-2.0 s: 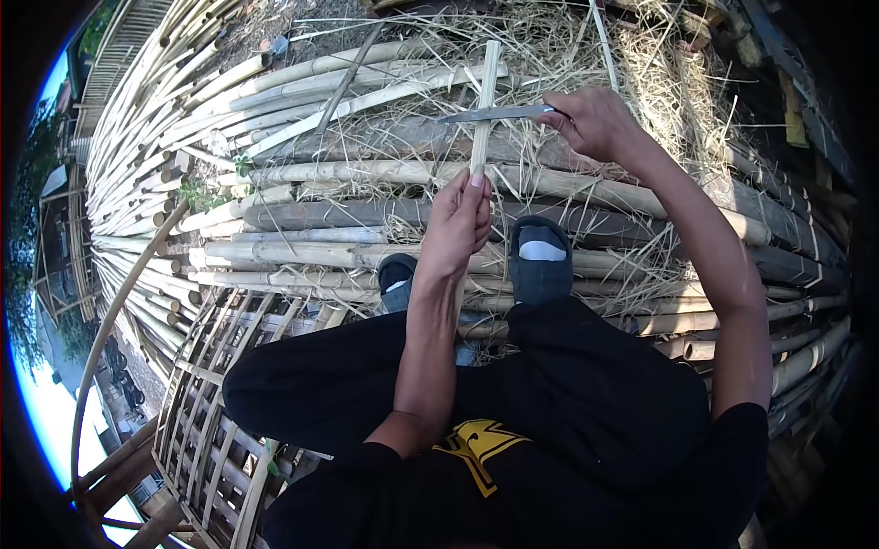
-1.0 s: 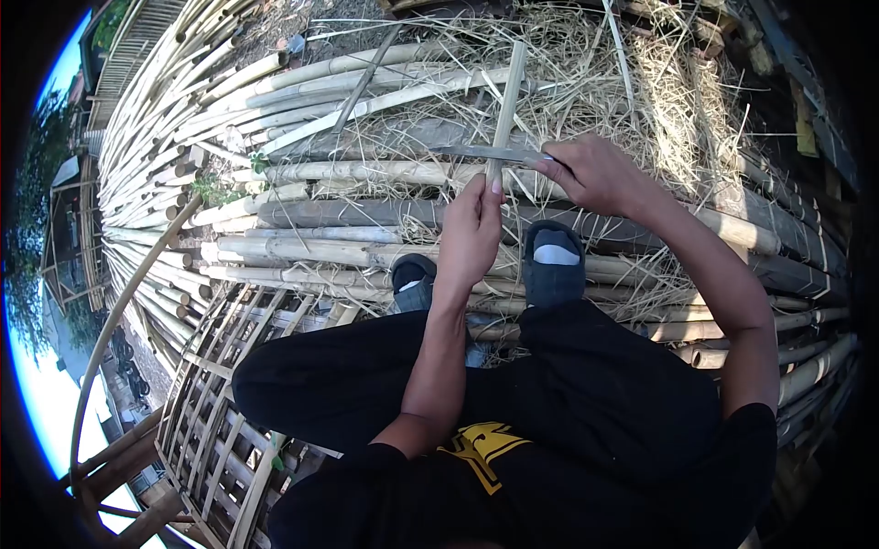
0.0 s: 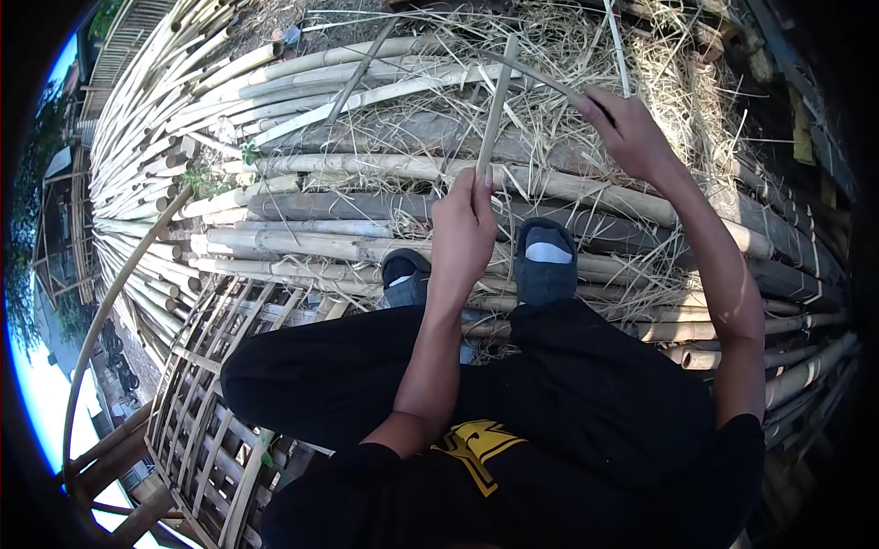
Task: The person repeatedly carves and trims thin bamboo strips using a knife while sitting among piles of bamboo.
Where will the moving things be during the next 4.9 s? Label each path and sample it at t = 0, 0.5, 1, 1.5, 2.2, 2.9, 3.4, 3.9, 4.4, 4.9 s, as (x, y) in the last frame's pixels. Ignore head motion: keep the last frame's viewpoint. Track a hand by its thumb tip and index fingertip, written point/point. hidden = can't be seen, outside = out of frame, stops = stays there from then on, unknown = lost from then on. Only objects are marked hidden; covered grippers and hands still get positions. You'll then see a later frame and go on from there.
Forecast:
flat bamboo strip: (482, 176) (483, 184) (493, 176) (495, 181) (498, 187) (482, 175) (487, 178) (489, 165) (486, 169) (498, 182)
knife with black handle: (558, 86) (587, 63) (535, 126) (564, 84) (542, 103) (517, 149) (515, 165) (530, 136) (600, 54) (548, 100)
left hand: (486, 179)/(486, 196) (488, 190)/(485, 208) (495, 184)/(498, 212) (499, 191)/(501, 219) (500, 190)/(496, 206) (480, 176)/(492, 201) (490, 180)/(496, 206) (491, 165)/(499, 189) (486, 169)/(496, 185) (511, 186)/(503, 196)
right hand: (578, 101)/(594, 118) (600, 72)/(615, 90) (555, 134)/(571, 142) (582, 93)/(596, 93) (564, 110)/(582, 114) (535, 161)/(549, 156) (529, 180)/(546, 174) (541, 138)/(558, 131) (587, 68)/(592, 101) (540, 109)/(550, 130)

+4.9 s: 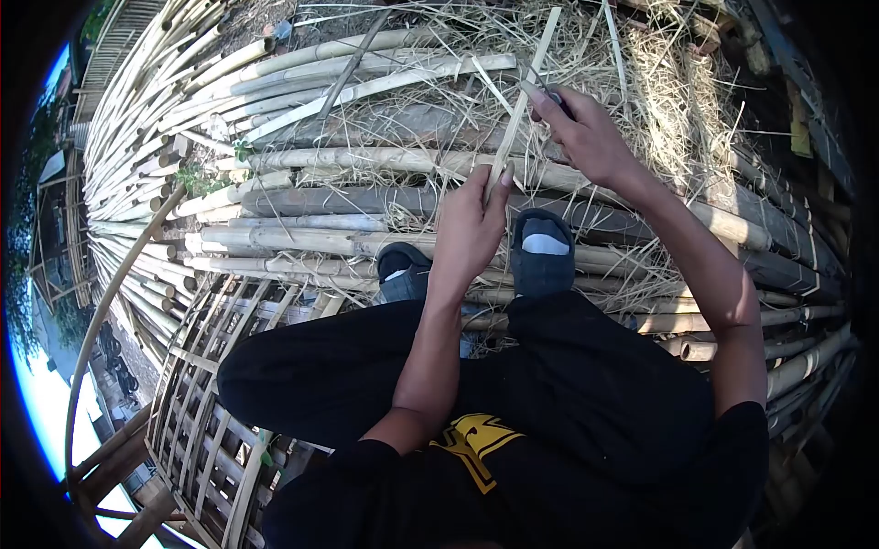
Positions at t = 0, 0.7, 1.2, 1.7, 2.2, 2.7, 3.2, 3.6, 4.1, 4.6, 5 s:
flat bamboo strip: (494, 173) (494, 176) (471, 165) (488, 164) (500, 174) (490, 166) (478, 178) (487, 167) (488, 181) (487, 174) (454, 177)
knife with black handle: (544, 89) (530, 149) (732, 57) (527, 134) (552, 96) (514, 144) (686, 21) (564, 88) (649, 50) (517, 148) (714, 34)
left hand: (507, 177)/(499, 188) (496, 184)/(486, 198) (477, 168)/(471, 194) (489, 166)/(503, 184) (497, 172)/(510, 199) (480, 165)/(498, 192) (468, 177)/(485, 202) (485, 166)/(498, 192) (489, 182)/(497, 210) (485, 176)/(484, 189) (452, 175)/(460, 192)
right hand: (537, 99)/(546, 120) (552, 153)/(569, 153) (729, 66)/(727, 85) (552, 148)/(569, 158) (570, 105)/(583, 111) (532, 152)/(550, 154) (688, 25)/(691, 43) (581, 106)/(598, 127) (659, 61)/(665, 85) (535, 152)/(553, 154) (717, 44)/(721, 55)

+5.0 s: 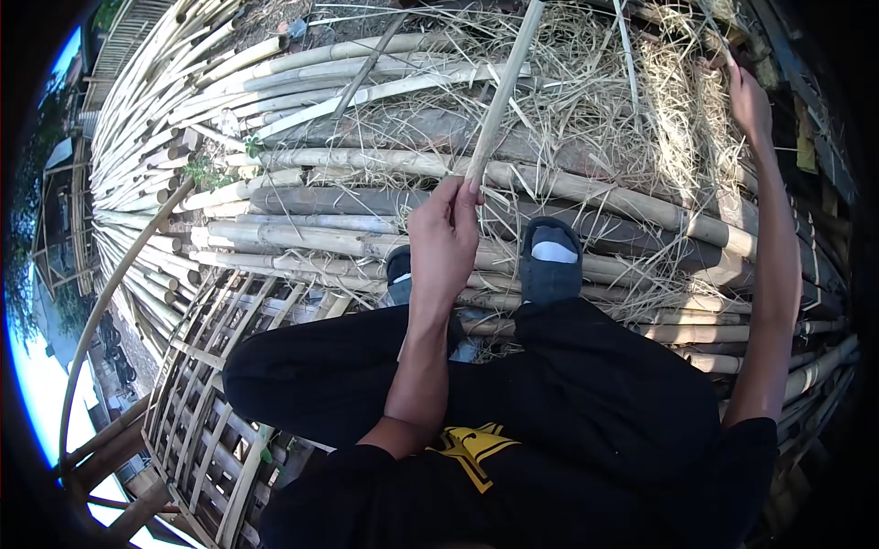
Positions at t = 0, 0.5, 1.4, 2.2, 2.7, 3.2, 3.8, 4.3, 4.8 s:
flat bamboo strip: (471, 183) (486, 196) (513, 182) (522, 192) (566, 184) (521, 183) (524, 189) (536, 192) (519, 190)
knife with black handle: (725, 49) (533, 142) (539, 166) (557, 159) (615, 121) (542, 172) (555, 168) (652, 96) (538, 191)
left hand: (469, 181)/(475, 197) (493, 190)/(487, 192) (519, 184)/(519, 195) (527, 196)/(527, 193) (554, 220)/(552, 216) (519, 184)/(534, 201) (527, 191)/(533, 206) (542, 196)/(550, 201) (526, 198)/(524, 199)
right hand: (728, 60)/(731, 70) (554, 167)/(558, 139) (520, 195)/(522, 204) (555, 175)/(551, 193) (592, 129)/(603, 144) (555, 181)/(568, 190) (567, 173)/(580, 178) (650, 99)/(658, 125) (554, 199)/(569, 200)

